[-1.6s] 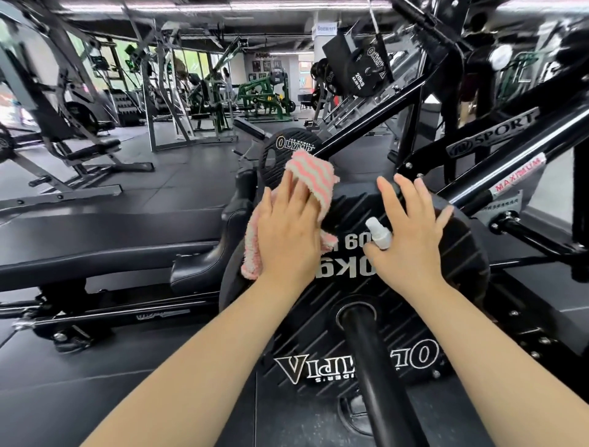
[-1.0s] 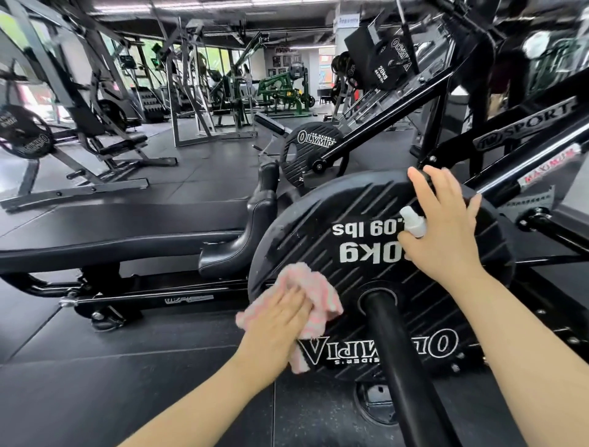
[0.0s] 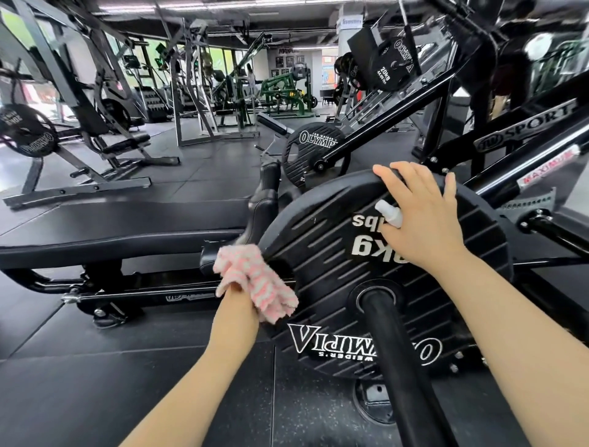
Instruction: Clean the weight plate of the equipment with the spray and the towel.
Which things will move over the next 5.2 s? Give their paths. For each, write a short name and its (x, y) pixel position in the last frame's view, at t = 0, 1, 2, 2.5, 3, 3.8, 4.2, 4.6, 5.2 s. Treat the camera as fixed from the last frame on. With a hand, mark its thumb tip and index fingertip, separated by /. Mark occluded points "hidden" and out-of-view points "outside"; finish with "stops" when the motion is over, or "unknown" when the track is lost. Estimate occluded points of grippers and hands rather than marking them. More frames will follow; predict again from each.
pink and white striped towel: (256, 279) (305, 280) (307, 327) (328, 321) (348, 183) (390, 190) (362, 205) (367, 200) (315, 216)
clear spray bottle with white nozzle: (394, 217) (420, 219) (391, 217) (421, 220) (412, 217) (408, 217) (414, 215) (419, 214) (414, 213)
left hand: (238, 307)/(248, 303) (300, 307)/(293, 269) (292, 364)/(314, 328) (303, 354)/(319, 321) (363, 205)/(374, 204) (377, 188)/(384, 168) (378, 210)/(369, 216) (366, 189)/(364, 173) (292, 242)/(299, 193)
right hand: (390, 222)/(379, 167) (409, 223)/(419, 163) (387, 221)/(385, 165) (414, 226)/(421, 169) (403, 222)/(421, 165) (400, 222)/(421, 170) (404, 216)/(427, 161) (410, 222)/(421, 165) (408, 219)/(419, 165)

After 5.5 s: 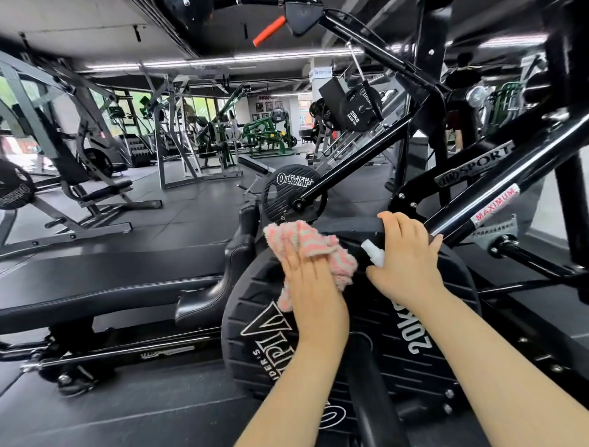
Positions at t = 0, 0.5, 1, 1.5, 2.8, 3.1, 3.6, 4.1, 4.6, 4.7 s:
pink and white striped towel: (310, 253) (346, 265) (296, 300) (306, 232) (270, 299) (249, 374) (251, 288) outside outside outside
clear spray bottle with white nozzle: (377, 256) (385, 256) (397, 257) (393, 263) (384, 261) (381, 261) (378, 261) (377, 263) (378, 260) (383, 259)
left hand: (320, 281)/(308, 238) (344, 279)/(350, 248) (275, 315)/(287, 284) (312, 260)/(303, 214) (264, 315)/(258, 279) (254, 394)/(224, 357) (272, 294)/(247, 262) (335, 417)/(336, 384) outside outside
right hand: (370, 262)/(381, 211) (377, 258)/(388, 213) (392, 270)/(395, 219) (382, 269)/(392, 209) (379, 268)/(379, 213) (377, 269)/(378, 214) (372, 269)/(376, 213) (373, 272)/(374, 213) (379, 269)/(376, 212) (381, 269)/(376, 213)

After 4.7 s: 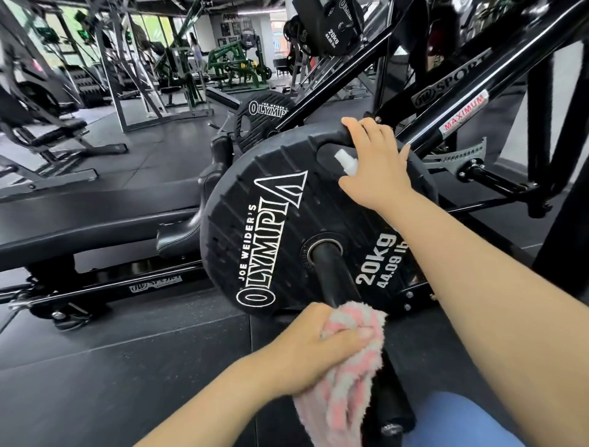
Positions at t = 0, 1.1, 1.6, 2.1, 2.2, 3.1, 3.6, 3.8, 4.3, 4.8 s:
pink and white striped towel: (342, 371) (282, 165) (241, 195) (207, 221) (218, 194) (338, 163) (317, 157) (324, 155) (297, 150) (320, 163)
clear spray bottle with white nozzle: (351, 166) (369, 168) (311, 164) (253, 161) (292, 140) (358, 162) (266, 164) (247, 161) (287, 159) (262, 163)
black 20 kg Olympia weight plate: (319, 232) (307, 228) (281, 202) (255, 176) (259, 173) (293, 186) (283, 174) stops
left hand: (372, 336)/(352, 363) (299, 114)/(283, 149) unknown

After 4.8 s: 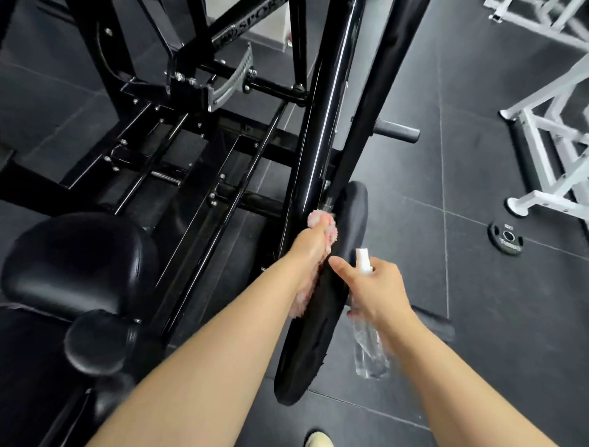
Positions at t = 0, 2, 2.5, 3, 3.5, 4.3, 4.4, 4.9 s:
pink and white striped towel: (318, 244) (332, 256) (291, 320) (337, 240) (287, 349) (299, 306) (315, 280) (282, 325)
clear spray bottle with white nozzle: (368, 320) (365, 403) (378, 288) (365, 322) (364, 405) (365, 326) (356, 346) (366, 382)
left hand: (326, 213)/(332, 227) (322, 257)/(342, 263) (289, 324)/(304, 327) (334, 214)/(349, 237) (292, 315)/(302, 349) (308, 283)/(312, 302) (318, 244)/(322, 277) (296, 297)/(303, 304)
right hand: (328, 257)/(355, 277) (326, 342)/(320, 325) (336, 230)/(341, 245) (331, 256)/(343, 275) (335, 318)/(339, 306) (338, 260)/(345, 248) (333, 282)/(348, 255) (352, 293)/(344, 291)

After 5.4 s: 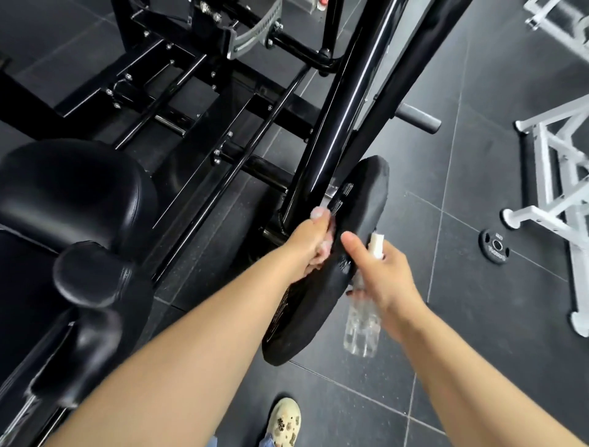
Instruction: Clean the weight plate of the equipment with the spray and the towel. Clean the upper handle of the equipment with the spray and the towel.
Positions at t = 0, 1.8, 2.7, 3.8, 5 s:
pink and white striped towel: (322, 240) (283, 294) (308, 299) outside hidden
clear spray bottle with white nozzle: (366, 300) (371, 296) (334, 410) outside hidden
black 20 kg Olympia weight plate: (328, 261) (346, 265) (360, 303) outside outside
left hand: (326, 211)/(329, 241) (307, 278)/(301, 291) (319, 273)/(320, 282) outside unknown
right hand: (343, 233)/(343, 246) (360, 217)/(345, 231) (300, 342)/(301, 349) outside unknown

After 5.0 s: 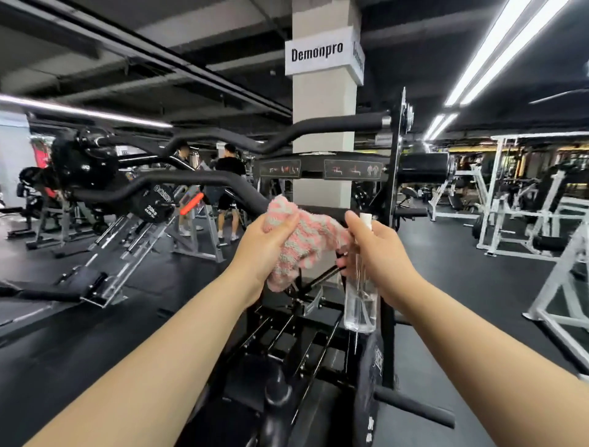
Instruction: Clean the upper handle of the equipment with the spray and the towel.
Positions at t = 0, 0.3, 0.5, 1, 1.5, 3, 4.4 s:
pink and white striped towel: (300, 240) (289, 195) (295, 208) (320, 208) (255, 176) (217, 186) (214, 172)
clear spray bottle with white nozzle: (362, 278) (352, 247) (353, 228) (346, 166) (351, 152) (254, 170) (324, 209)
left hand: (298, 213)/(301, 221) (279, 177)/(284, 170) (291, 192)/(316, 178) (355, 181)/(352, 177) (258, 163)/(265, 164) (197, 161)/(205, 162) (224, 128)/(233, 127)
right hand: (345, 214)/(344, 236) (336, 183)/(334, 204) (334, 173)/(342, 189) (353, 103)/(335, 138) (364, 89)/(345, 126) (246, 124)/(243, 149) (307, 165)/(314, 177)

